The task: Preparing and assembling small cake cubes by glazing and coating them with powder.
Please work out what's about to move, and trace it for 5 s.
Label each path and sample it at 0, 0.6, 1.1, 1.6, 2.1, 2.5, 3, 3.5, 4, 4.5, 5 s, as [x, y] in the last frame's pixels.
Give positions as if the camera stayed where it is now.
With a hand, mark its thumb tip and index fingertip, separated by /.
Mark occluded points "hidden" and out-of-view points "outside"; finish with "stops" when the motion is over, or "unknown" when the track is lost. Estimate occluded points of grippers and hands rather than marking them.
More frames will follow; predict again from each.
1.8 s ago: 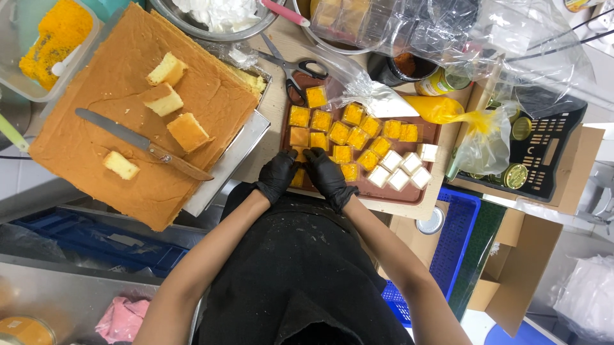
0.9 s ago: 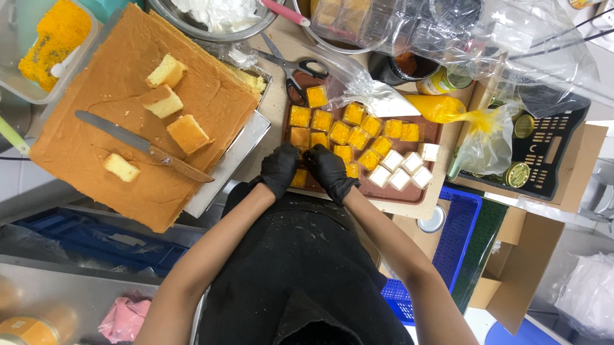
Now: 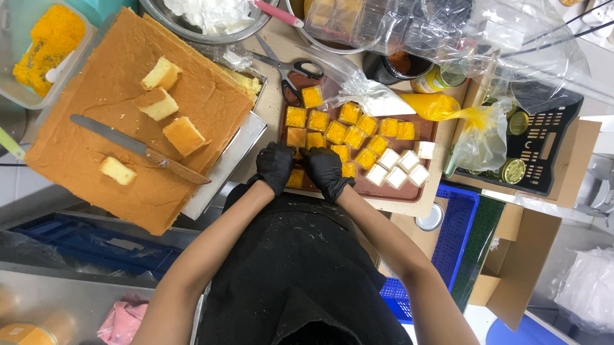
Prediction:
square sponge cake piece: [157, 104] [157, 104] [157, 104] [157, 104] [157, 104] [157, 104] [158, 123] [166, 115] [180, 122] [246, 178] [272, 184]
clear cube cup with yellow filling: [295, 178] [295, 178] [295, 178] [295, 181] [295, 182] [284, 195] [215, 201] [242, 190] [229, 171] [233, 172] [244, 179]
left hand: [286, 152]/[281, 153] [287, 142]/[275, 144] [288, 168]/[283, 169] [296, 185]/[288, 169] [295, 185]/[287, 164] [287, 218]/[279, 178] [264, 224]/[247, 178] [222, 207]/[206, 171] [222, 193]/[207, 159] [259, 207]/[240, 148] [263, 206]/[244, 149]
right hand: [295, 171]/[301, 147] [303, 171]/[307, 154] [293, 171]/[301, 146] [293, 169]/[296, 151] [310, 162]/[307, 154] [297, 153]/[286, 134] [165, 127]/[155, 107] [161, 122]/[142, 100] [187, 122]/[180, 85] [263, 177]/[253, 149] [296, 207]/[282, 178]

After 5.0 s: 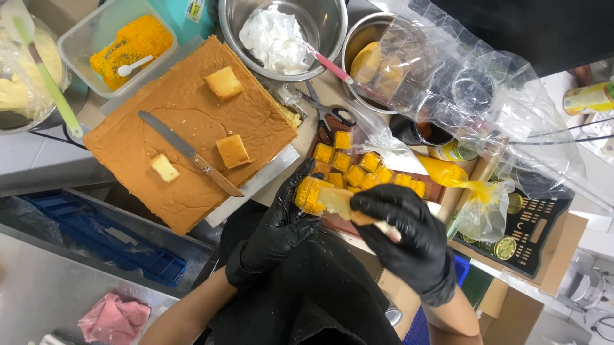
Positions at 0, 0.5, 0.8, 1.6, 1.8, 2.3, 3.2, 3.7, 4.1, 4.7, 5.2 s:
square sponge cake piece: [343, 204] [331, 204] [334, 205] [339, 213] [336, 209] [342, 220] [332, 234] [335, 212] [323, 214] [318, 205] [318, 205]
square sponge cake piece: [232, 151] [232, 151] [232, 151] [232, 151] [232, 151] [232, 151] [232, 151] [232, 151] [232, 151] [232, 151] [333, 195]
clear cube cup with yellow filling: [311, 196] [313, 199] [317, 204] [325, 217] [323, 214] [333, 222] [329, 235] [333, 213] [323, 215] [318, 205] [318, 205]
left hand: [316, 224]/[311, 170] [325, 228]/[312, 168] [326, 229]/[312, 168] [335, 240]/[330, 189] [333, 236]/[329, 189] [342, 250]/[332, 197] [317, 247]/[338, 205] [328, 230]/[333, 184] [316, 229]/[316, 194] [242, 170]/[228, 126] [333, 213]/[334, 170]
right hand: [356, 229]/[355, 201] [331, 248]/[330, 220] [337, 236]/[336, 214] [344, 241]/[341, 227] [341, 241]/[339, 222] [350, 243]/[356, 190] [332, 251]/[348, 212] [327, 227]/[341, 198] [322, 217]/[330, 212] [326, 226]/[323, 220] [345, 205]/[350, 187]

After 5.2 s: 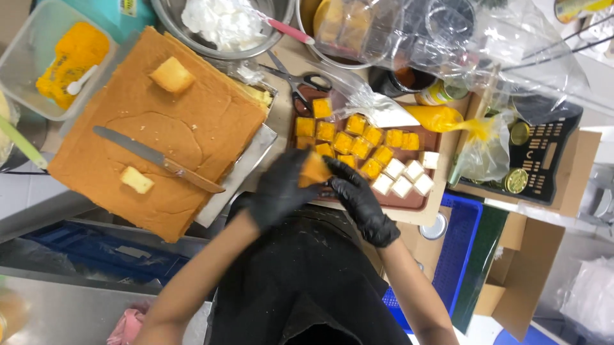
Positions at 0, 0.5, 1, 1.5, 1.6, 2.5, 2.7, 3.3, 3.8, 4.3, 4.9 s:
square sponge cake piece: [314, 170] [362, 185] [374, 187] [367, 202] [360, 207] [348, 220] [346, 220] [352, 229] [340, 201] [345, 201] [336, 199]
clear cube cup with yellow filling: [330, 174] [331, 176] [342, 187] [342, 202] [339, 204] [337, 219] [336, 220] [344, 231] [337, 199] [341, 201] [334, 199]
left hand: [318, 188]/[310, 144] [328, 183]/[341, 165] [345, 205]/[345, 167] [342, 229]/[351, 179] [338, 232]/[349, 181] [352, 247]/[348, 187] [343, 240]/[344, 191] [348, 255]/[355, 204] [344, 215]/[335, 171] [355, 222]/[341, 177] [354, 218]/[339, 183]
right hand: [327, 178]/[331, 157] [364, 191]/[377, 176] [376, 190]/[388, 169] [369, 206]/[379, 173] [365, 214]/[369, 181] [369, 226]/[359, 210] [362, 243]/[361, 214] [350, 220]/[354, 181] [349, 202]/[354, 170] [342, 206]/[349, 176] [345, 207]/[347, 184]

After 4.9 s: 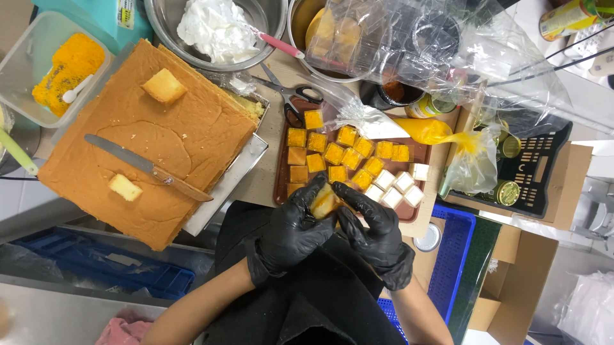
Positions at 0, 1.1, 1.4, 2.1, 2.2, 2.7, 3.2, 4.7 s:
square sponge cake piece: [326, 202] [324, 198] [319, 191] stops
square sponge cake piece: [164, 87] [164, 87] [164, 87] [253, 115] [293, 142] [293, 175] [308, 178] [298, 192]
clear cube cup with yellow filling: [316, 163] [316, 163] [316, 163] [316, 163] [316, 163] [316, 163] [324, 173] [310, 190]
left hand: [345, 222]/[331, 188] [251, 148]/[228, 116] [195, 121]/[150, 66] [256, 134]/[246, 100] [288, 161]/[281, 128] [296, 191]/[289, 159] [314, 195]/[311, 159] [312, 210]/[294, 167]
right hand: [337, 212]/[339, 189] [331, 198]/[336, 189] [333, 198]/[338, 190] [327, 179]/[334, 173] [326, 171]/[332, 167] [319, 163]/[326, 161] [323, 171]/[327, 165] [311, 201]/[320, 176]

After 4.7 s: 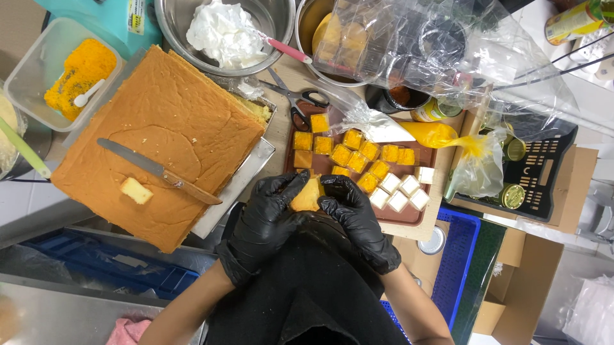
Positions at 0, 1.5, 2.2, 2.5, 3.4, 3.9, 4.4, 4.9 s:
square sponge cake piece: [306, 196] [317, 196] [333, 210] [335, 223] [320, 212] [317, 225] [330, 211] [343, 219]
clear cube cup with yellow filling: [316, 192] [325, 191] [336, 208] [339, 221] [316, 214] [315, 225] [327, 211] [343, 220]
left hand: [319, 212]/[301, 170] [306, 212]/[306, 184] [307, 234]/[322, 215] [309, 252]/[324, 230] [326, 247]/[325, 184] [331, 252]/[328, 188] [329, 243]/[331, 183] [334, 246]/[337, 195]
right hand: [316, 203]/[325, 178] [321, 211]/[337, 177] [331, 235]/[343, 198] [336, 249]/[347, 211] [330, 239]/[331, 220] [331, 230]/[328, 214] [348, 223]/[352, 186] [345, 220]/[350, 205]

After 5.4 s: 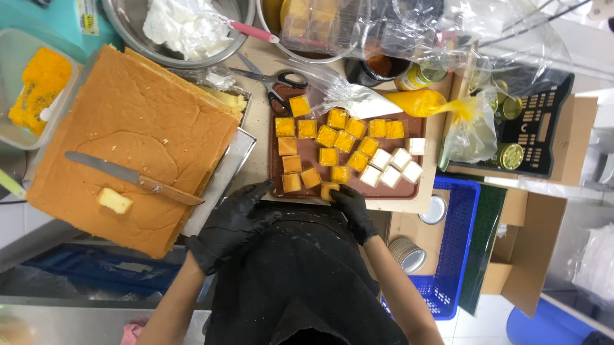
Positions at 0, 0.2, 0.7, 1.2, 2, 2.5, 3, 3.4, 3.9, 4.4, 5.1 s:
serrated knife with wooden handle: [135, 178] [135, 178] [135, 178] [131, 156] [154, 88] [153, 82] [144, 78] [156, 83] [170, 89] [178, 94] [195, 105]
square sponge cake piece: [330, 192] [331, 187] [318, 188] [300, 189] stops
clear cube cup with yellow filling: [330, 192] [331, 187] [318, 188] [300, 189] stops
left hand: [278, 222]/[273, 182] [262, 212]/[253, 174] [57, 201]/[34, 191] [73, 168]/[42, 156] [83, 62]/[76, 60] [86, 67]/[77, 62] [96, 69]/[84, 66] [102, 69]/[88, 61] [185, 139]/[129, 89] [184, 143]/[131, 90] [189, 138]/[129, 87]
right hand: [332, 194]/[342, 187] [334, 193]/[340, 187] [271, 193]/[267, 183] [173, 181]/[147, 151] [178, 110]/[154, 80] [172, 106]/[155, 78] [150, 91]/[156, 82] [162, 102]/[165, 85] [186, 114]/[173, 87] [197, 122]/[180, 88] [214, 133]/[197, 101]

